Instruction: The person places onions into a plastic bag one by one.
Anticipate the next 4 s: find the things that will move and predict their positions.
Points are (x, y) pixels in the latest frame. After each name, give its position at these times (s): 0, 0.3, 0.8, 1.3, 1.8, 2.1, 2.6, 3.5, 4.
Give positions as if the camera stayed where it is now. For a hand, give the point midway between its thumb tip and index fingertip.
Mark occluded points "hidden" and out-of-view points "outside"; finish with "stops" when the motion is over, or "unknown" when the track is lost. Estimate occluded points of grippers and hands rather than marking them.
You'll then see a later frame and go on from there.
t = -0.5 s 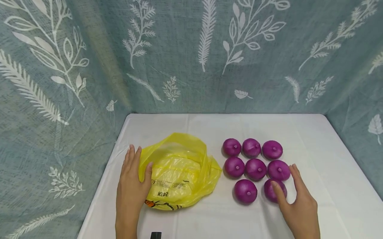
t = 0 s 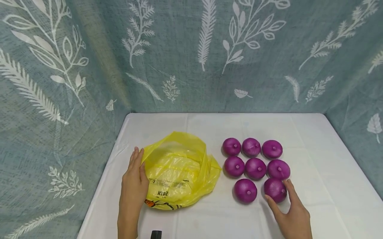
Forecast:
purple onion: (275, 190) (276, 190) (261, 169) (197, 149) (170, 154) (164, 156) (159, 157) stops
right hand: (266, 185) (264, 187) (251, 167) (187, 149) (161, 153) (156, 154) (150, 155) (160, 146) (210, 128)

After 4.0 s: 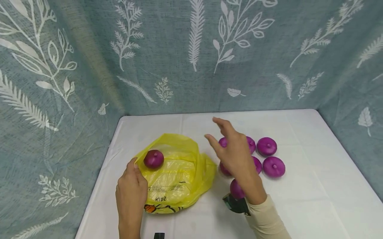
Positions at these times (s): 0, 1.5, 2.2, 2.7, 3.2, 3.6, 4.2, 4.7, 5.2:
purple onion: (274, 167) (275, 167) (275, 159) (253, 140) (207, 131) (178, 140) (173, 152) (172, 156) (172, 157)
right hand: (202, 129) (262, 164) (264, 157) (242, 139) (197, 131) (170, 139) (165, 151) (164, 155) (165, 159)

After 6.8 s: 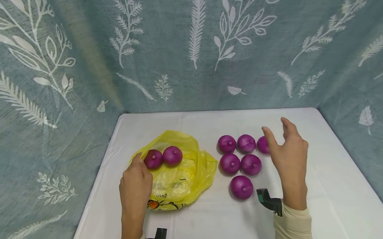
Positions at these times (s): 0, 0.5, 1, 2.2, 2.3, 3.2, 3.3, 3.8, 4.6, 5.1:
purple onion: (264, 145) (264, 145) (264, 145) (266, 145) (266, 145) (262, 131) (258, 129) (220, 132) (187, 150) (187, 152)
right hand: (263, 123) (266, 141) (260, 144) (257, 142) (258, 142) (252, 128) (248, 127) (211, 132) (178, 149) (179, 151)

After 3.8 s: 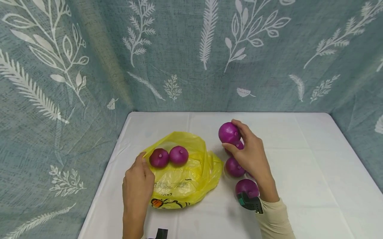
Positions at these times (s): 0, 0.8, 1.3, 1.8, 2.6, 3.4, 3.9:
purple onion: (229, 133) (194, 150) (194, 153) stops
right hand: (220, 133) (185, 149) (186, 151) (186, 152) (187, 149) (205, 137) (239, 147)

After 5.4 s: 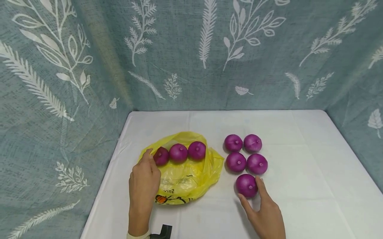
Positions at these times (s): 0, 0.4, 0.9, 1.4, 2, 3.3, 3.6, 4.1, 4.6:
purple onion: (247, 186) (242, 185) (236, 185) (221, 167) (198, 152) (162, 172) hidden hidden hidden
right hand: (238, 182) (231, 180) (226, 183) (212, 168) (188, 152) (147, 169) stops

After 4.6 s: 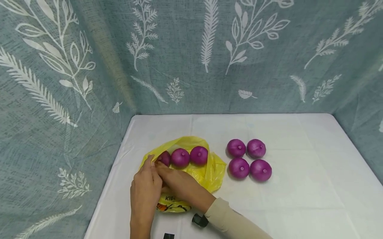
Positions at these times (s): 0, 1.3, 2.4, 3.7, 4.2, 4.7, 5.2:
right hand: (147, 175) (237, 146) (256, 172) (250, 163) (251, 163) (251, 164) (254, 162)

